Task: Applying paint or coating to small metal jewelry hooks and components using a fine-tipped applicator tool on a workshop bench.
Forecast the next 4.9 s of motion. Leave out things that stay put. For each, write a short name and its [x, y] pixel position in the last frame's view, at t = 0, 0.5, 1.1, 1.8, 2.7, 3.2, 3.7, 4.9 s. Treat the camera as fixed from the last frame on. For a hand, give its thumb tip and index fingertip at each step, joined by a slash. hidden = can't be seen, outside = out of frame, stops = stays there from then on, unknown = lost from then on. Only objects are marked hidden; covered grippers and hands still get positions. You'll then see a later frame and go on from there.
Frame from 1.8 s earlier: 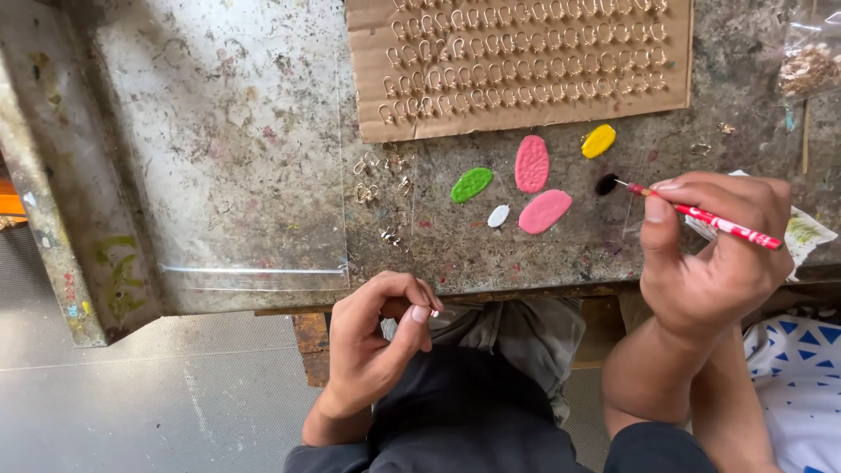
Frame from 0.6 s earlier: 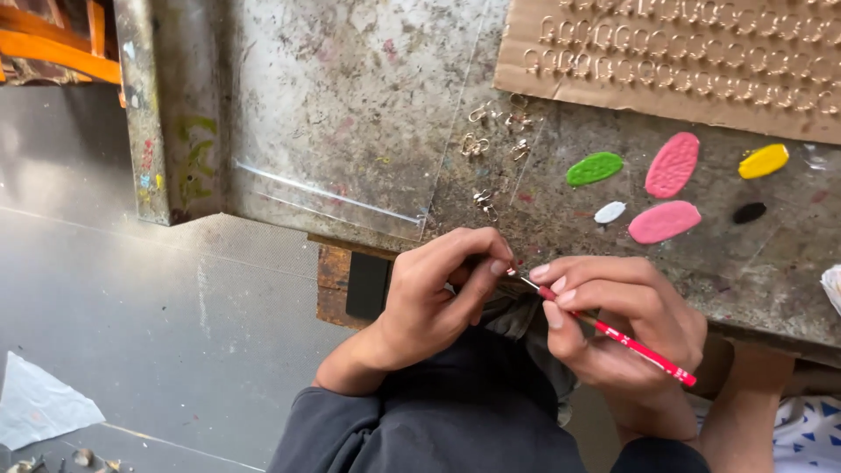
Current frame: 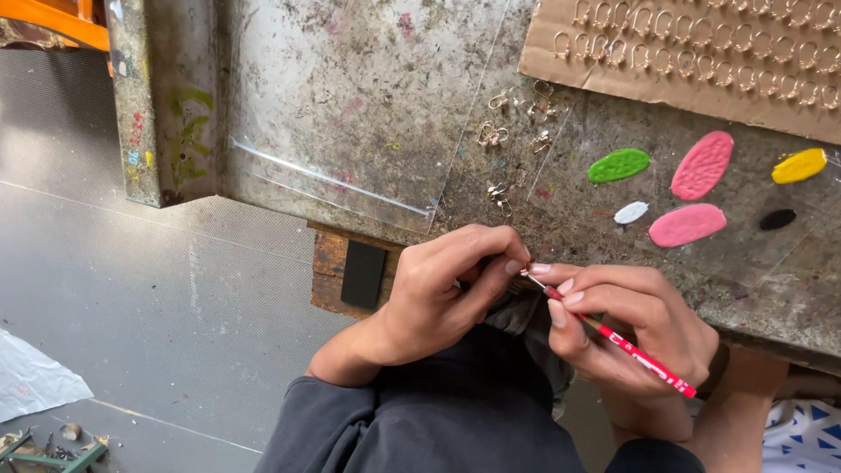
red fine-tipped paint applicator: [611, 335] [609, 334] [608, 335] [607, 335] outside outside outside [601, 337]
right hand: [555, 297]/[573, 301] [554, 294]/[567, 300] [554, 293]/[565, 302] [554, 296]/[564, 304] outside outside outside [546, 301]/[558, 301]

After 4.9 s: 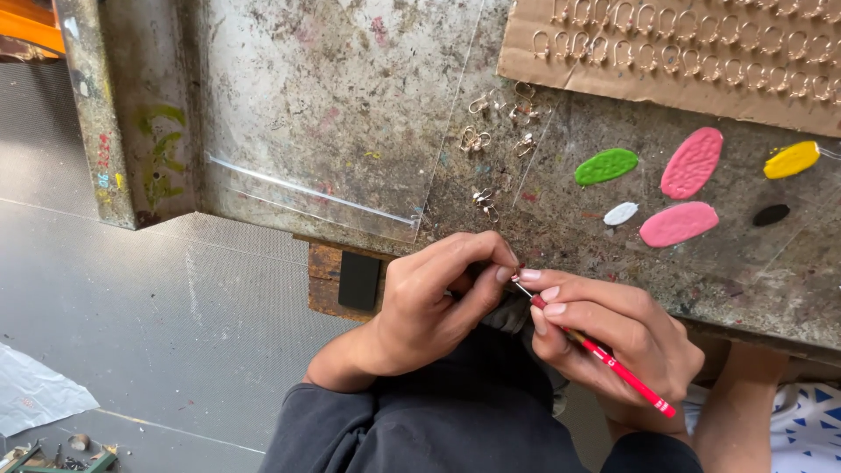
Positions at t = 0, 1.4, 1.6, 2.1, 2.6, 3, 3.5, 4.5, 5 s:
red fine-tipped paint applicator: [594, 348] [588, 349] [591, 350] [593, 349] [592, 349] [591, 350] [593, 353] [588, 352] [673, 382]
right hand: [537, 312]/[549, 312] [534, 315]/[549, 313] [534, 318]/[549, 315] [535, 315]/[554, 314] [535, 314]/[553, 312] [535, 314]/[555, 313] [534, 319]/[553, 317] [531, 319]/[550, 317] [628, 325]/[642, 346]

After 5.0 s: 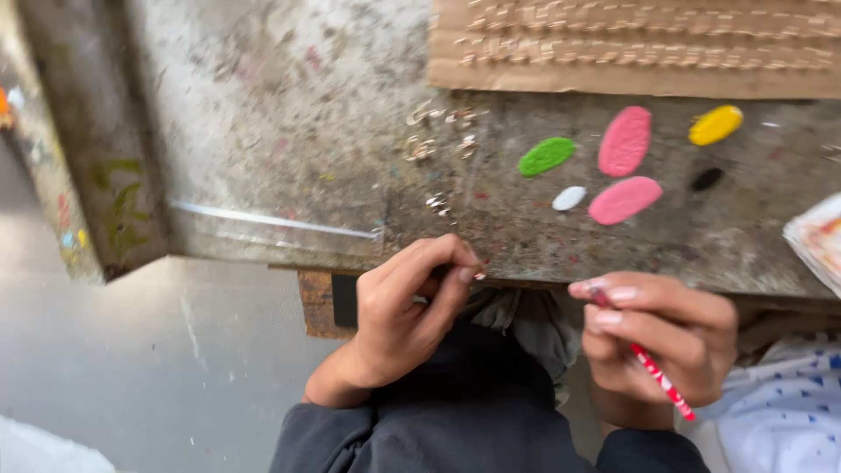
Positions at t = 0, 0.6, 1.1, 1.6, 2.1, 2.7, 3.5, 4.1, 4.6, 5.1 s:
red fine-tipped paint applicator: [640, 352] [812, 320] [800, 332] [797, 331] [826, 258] [825, 265] outside outside [839, 158] [840, 158]
left hand: [464, 263]/[472, 269] [465, 259]/[470, 270] [463, 268]/[464, 276] [469, 274]/[465, 277] [468, 269]/[468, 275] [469, 269]/[469, 272] [468, 271]/[473, 275] stops
right hand: [592, 304]/[607, 322] [830, 278]/[804, 302] [826, 303]/[802, 322] [771, 282]/[799, 291] [766, 223]/[775, 224] [767, 228]/[780, 236] [812, 165]/[821, 168] [797, 126]/[800, 135] [770, 121]/[775, 134] [770, 123]/[783, 136]

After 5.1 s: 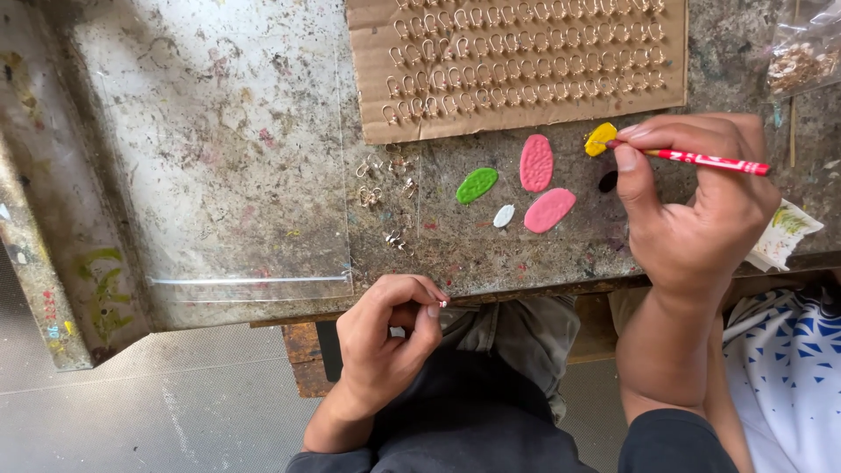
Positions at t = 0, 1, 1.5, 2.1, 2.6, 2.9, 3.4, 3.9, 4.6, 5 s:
red fine-tipped paint applicator: [681, 155] [510, 328] [506, 326] [505, 327] [504, 328] [504, 330] stops
small gold jewelry hook: [443, 304] [432, 291] stops
left hand: [429, 300]/[430, 303] [419, 291]/[419, 287] stops
right hand: [626, 137]/[640, 144] [464, 313]/[471, 313] [459, 312]/[469, 309] [460, 313]/[469, 310] [462, 320]/[470, 310] [463, 325]/[470, 310] [460, 321]/[470, 311] [461, 321]/[471, 311] [468, 325]/[476, 312] [468, 325]/[478, 313]

